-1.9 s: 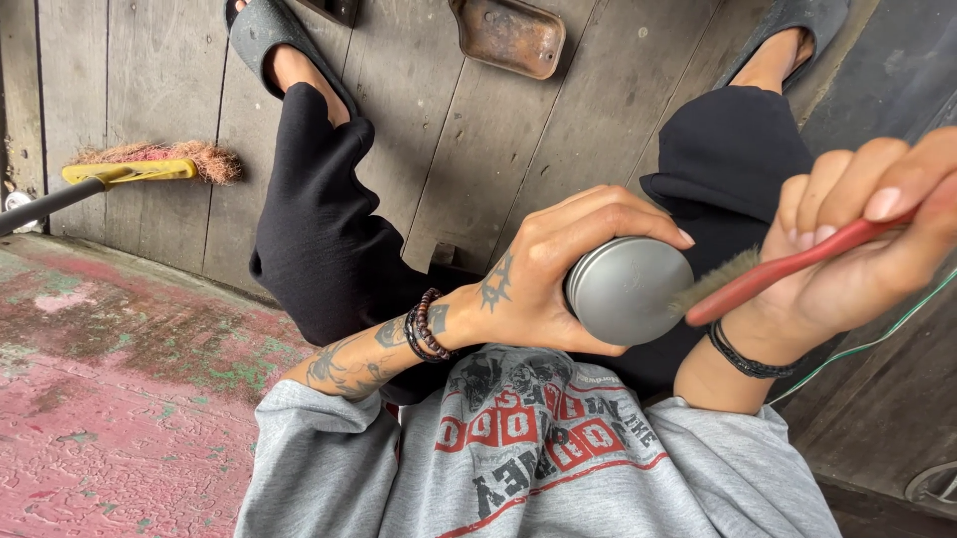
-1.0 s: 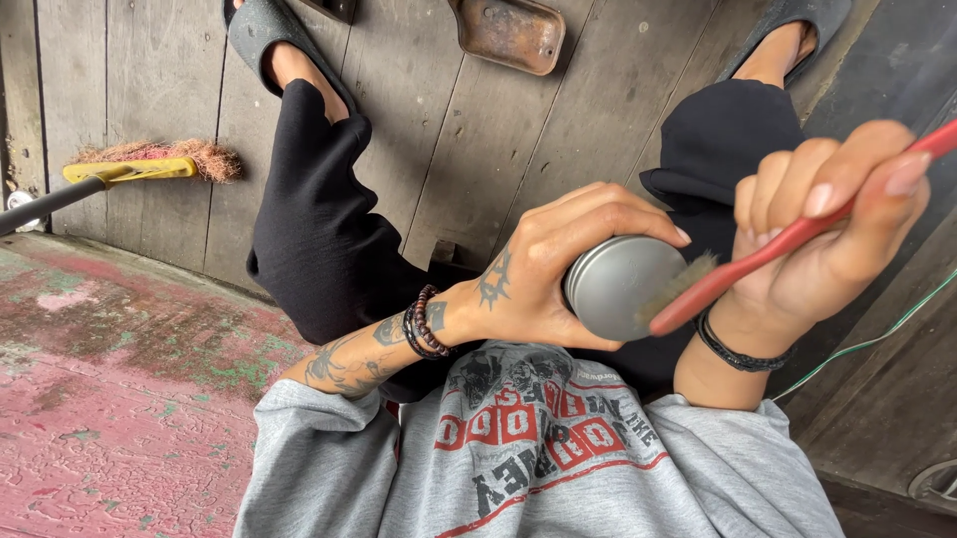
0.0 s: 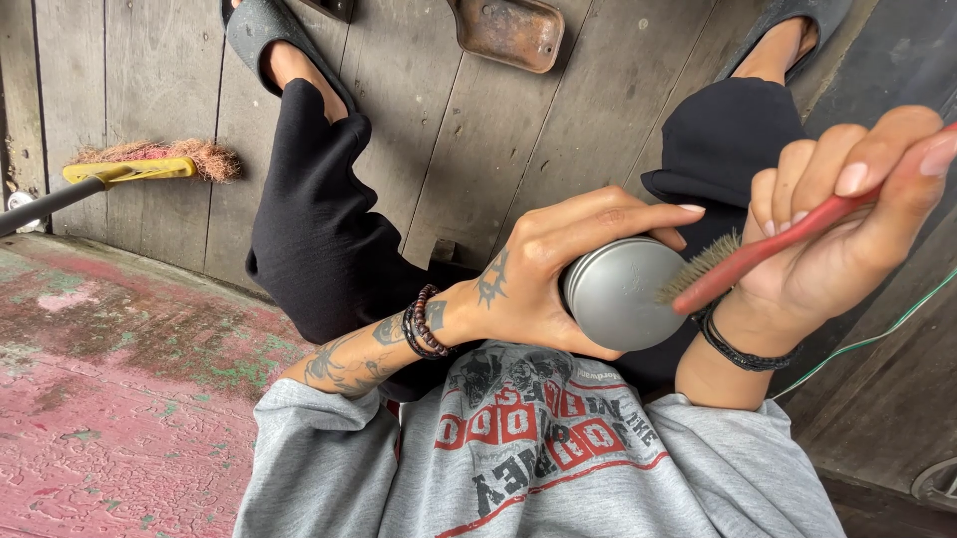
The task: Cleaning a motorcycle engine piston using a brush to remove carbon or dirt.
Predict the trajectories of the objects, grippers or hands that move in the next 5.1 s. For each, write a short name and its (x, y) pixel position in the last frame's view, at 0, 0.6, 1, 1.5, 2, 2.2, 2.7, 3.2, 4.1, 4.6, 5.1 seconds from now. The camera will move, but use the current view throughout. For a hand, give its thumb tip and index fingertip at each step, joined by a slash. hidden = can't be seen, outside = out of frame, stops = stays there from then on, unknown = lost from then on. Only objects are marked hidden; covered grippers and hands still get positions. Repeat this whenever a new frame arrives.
silver metal engine piston: (627, 294) (632, 296) (633, 296) (634, 282) (635, 286) (633, 285) (635, 277) (634, 280) (630, 280) (627, 277) (584, 307)
red-handled wire brush: (808, 227) (817, 234) (814, 227) (784, 223) (773, 231) (803, 210) (774, 250) (790, 250) (826, 252) (802, 220) (711, 153)
left hand: (646, 345)/(684, 213) (653, 350)/(689, 210) (644, 336)/(691, 212) (651, 333)/(685, 198) (649, 325)/(687, 201) (645, 337)/(687, 199) (656, 317)/(685, 191) (654, 330)/(686, 192) (636, 325)/(674, 218) (630, 332)/(638, 221) (606, 361)/(611, 247)
right hand: (942, 166)/(861, 186) outside/(877, 197) outside/(875, 190) (909, 187)/(827, 199) (889, 201)/(813, 208) (942, 181)/(862, 187) (869, 216)/(788, 235) (892, 207)/(809, 230) (949, 194)/(861, 220) (894, 169)/(802, 205) (739, 57)/(669, 9)

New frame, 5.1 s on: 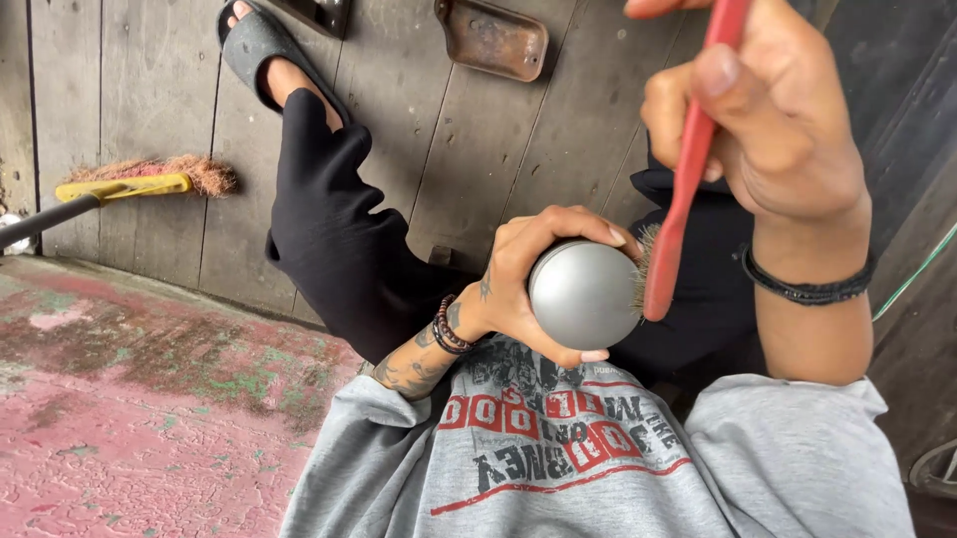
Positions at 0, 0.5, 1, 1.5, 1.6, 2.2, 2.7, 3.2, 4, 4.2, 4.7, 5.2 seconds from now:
silver metal engine piston: (585, 294) (582, 289) (584, 296) (584, 309) (583, 306) (588, 298) (586, 294) (596, 301) (593, 297) (592, 291) (588, 261) (581, 252)
red-handled wire brush: (695, 142) (695, 142) (650, 205) (635, 231) (662, 190) (656, 160) (616, 214) (610, 215) (654, 149) (658, 145) (693, 135) (627, 164)
left hand: (608, 346)/(608, 236) (614, 336)/(609, 238) (611, 342)/(611, 250) (606, 357)/(615, 267) (606, 358)/(615, 263) (614, 342)/(610, 255) (615, 337)/(605, 247) (618, 342)/(616, 258) (620, 337)/(613, 251) (621, 329)/(613, 245) (627, 282)/(579, 197) (605, 243)/(588, 194)
right hand: (715, 53)/(651, 15) (706, 69)/(687, 85) (650, 157)/(644, 162) (627, 177)/(623, 176) (653, 141)/(646, 145) (650, 103)/(647, 108) (599, 178)/(612, 168) (595, 183)/(609, 177) (659, 79)/(663, 89) (658, 85)/(663, 93) (717, 57)/(720, 68) (642, 101)/(654, 93)

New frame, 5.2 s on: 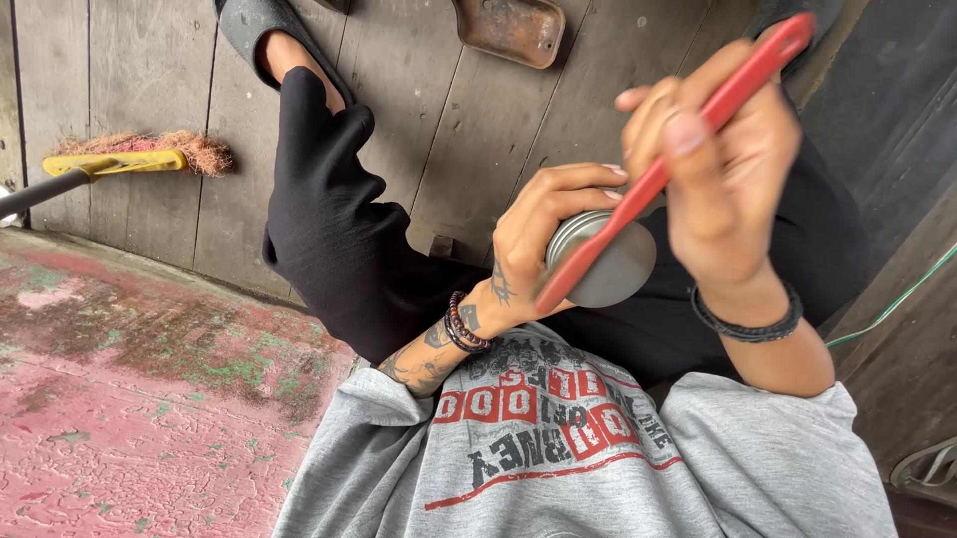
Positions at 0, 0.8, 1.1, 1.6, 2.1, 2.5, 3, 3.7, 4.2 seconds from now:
silver metal engine piston: (601, 259) (584, 256) (571, 250) (563, 248) (561, 240) (564, 240) (586, 261) (582, 266) (587, 260)
red-handled wire brush: (661, 172) (730, 150) (749, 145) (755, 162) (713, 196) (718, 187) (680, 174) (772, 155) (737, 146)
left hand: (626, 249)/(612, 198) (622, 238)/(594, 194) (623, 240)/(581, 187) (615, 258)/(573, 184) (617, 251)/(571, 178) (616, 246)/(577, 177) (627, 259)/(604, 202) (626, 274)/(603, 205) (624, 263)/(604, 202)
right hand: (684, 107)/(695, 97) (755, 89)/(760, 76) (790, 78)/(794, 67) (799, 97)/(803, 67) (740, 148)/(757, 126) (744, 134)/(758, 113) (704, 113)/(705, 103) (822, 78)/(819, 61) (777, 81)/(778, 67)

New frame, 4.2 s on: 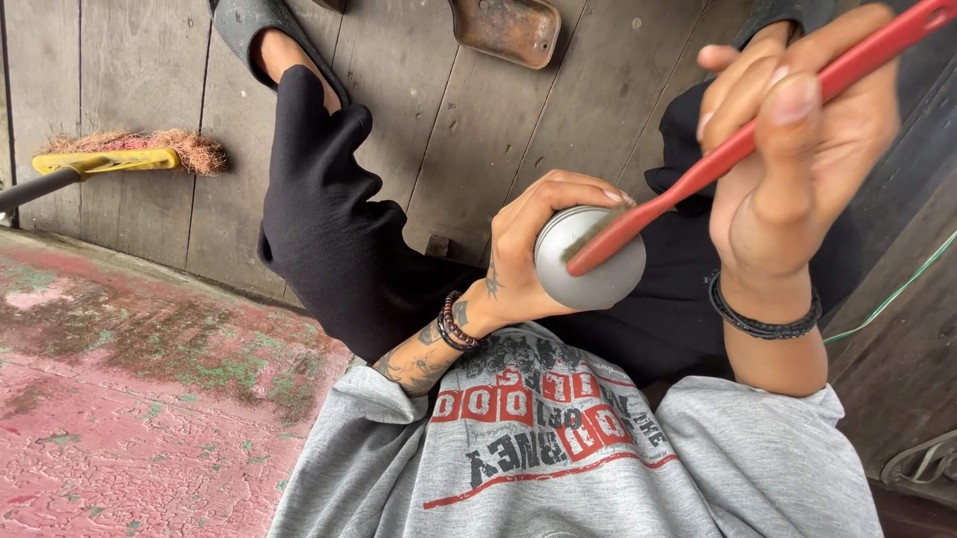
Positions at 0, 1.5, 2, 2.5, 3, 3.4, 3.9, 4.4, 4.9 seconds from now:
silver metal engine piston: (589, 259) (600, 260) (590, 253) (608, 269) (580, 241) (665, 226) (587, 251) (546, 229) (563, 241)
red-handled wire brush: (743, 145) (761, 154) (788, 174) (775, 121) outside (896, 151) (715, 179) (625, 235) (605, 257)
left hand: (625, 262)/(607, 201) (631, 257)/(620, 204) (633, 276)/(615, 197) (635, 323)/(639, 229) (550, 186)/(642, 182) (633, 166)/(692, 172) (565, 166)/(617, 205) (498, 157)/(569, 194) (518, 179)/(596, 206)
right hand: (785, 80)/(784, 68) (794, 104)/(800, 86) (820, 126)/(825, 108) (838, 69)/(832, 59) outside (896, 268)/(917, 231) (745, 220)/(725, 180) (651, 240)/(628, 217) (648, 257)/(606, 238)

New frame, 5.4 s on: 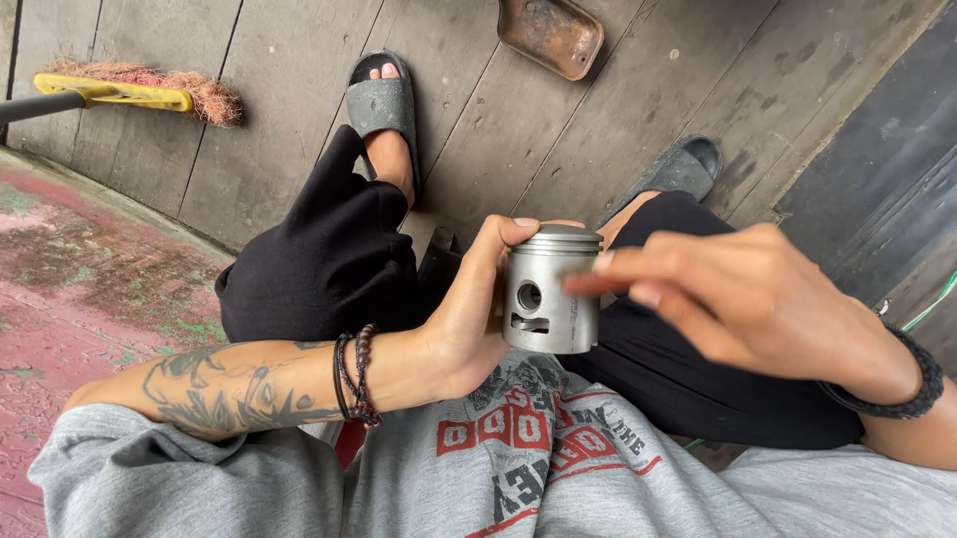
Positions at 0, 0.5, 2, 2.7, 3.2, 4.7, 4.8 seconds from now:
silver metal engine piston: (553, 290) (551, 294) (551, 284) (533, 277) (538, 280) (526, 278) (529, 276)
red-handled wire brush: (601, 282) (597, 302) (678, 200) (687, 213) (701, 211) (649, 248) (657, 229)
left hand: (522, 226)/(584, 239) (526, 235)/(576, 231) (511, 247)/(584, 204) (495, 258)/(554, 196) (503, 265)/(554, 202) (473, 241)/(562, 209) (477, 240)/(564, 207)
right hand: (643, 308)/(604, 278) (644, 307)/(601, 282) (581, 263)/(619, 247) (523, 284)/(587, 255) (521, 295)/(592, 272) (510, 347)/(568, 316) (513, 327)/(574, 304)

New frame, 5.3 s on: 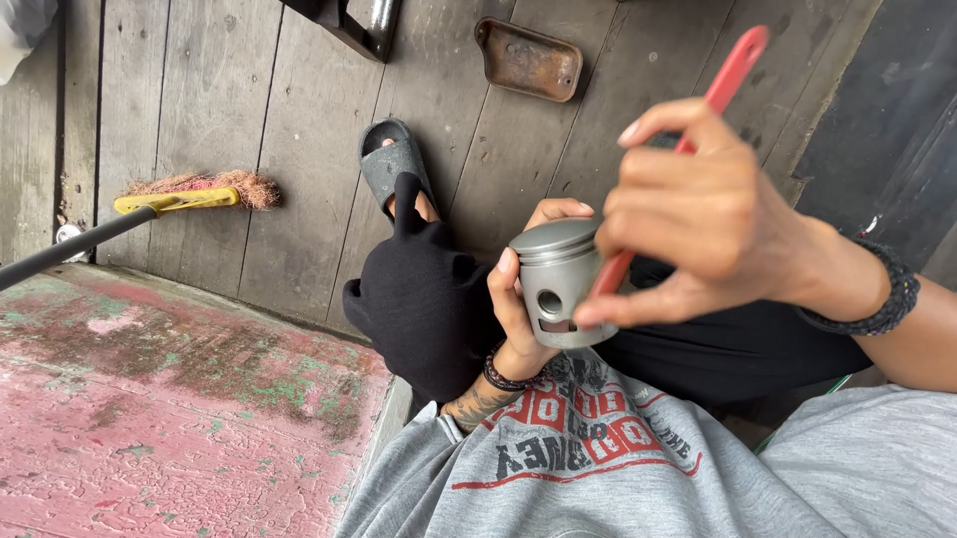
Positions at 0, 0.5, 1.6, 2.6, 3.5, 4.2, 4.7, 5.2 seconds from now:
red-handled wire brush: (673, 172) (698, 156) (662, 221) (682, 162) (676, 180) (653, 231) (667, 200) (686, 183)
left hand: (505, 258)/(583, 213) (511, 257)/(585, 214) (521, 261)/(596, 221) (523, 266)/(597, 224) (529, 265)/(597, 222) stops
right hand: (568, 294)/(624, 254) (576, 280)/(637, 241) (593, 355)/(630, 295) (583, 301)/(619, 249) (581, 322)/(627, 267) (580, 363)/(613, 308) (586, 339)/(625, 286) (587, 321)/(632, 272)

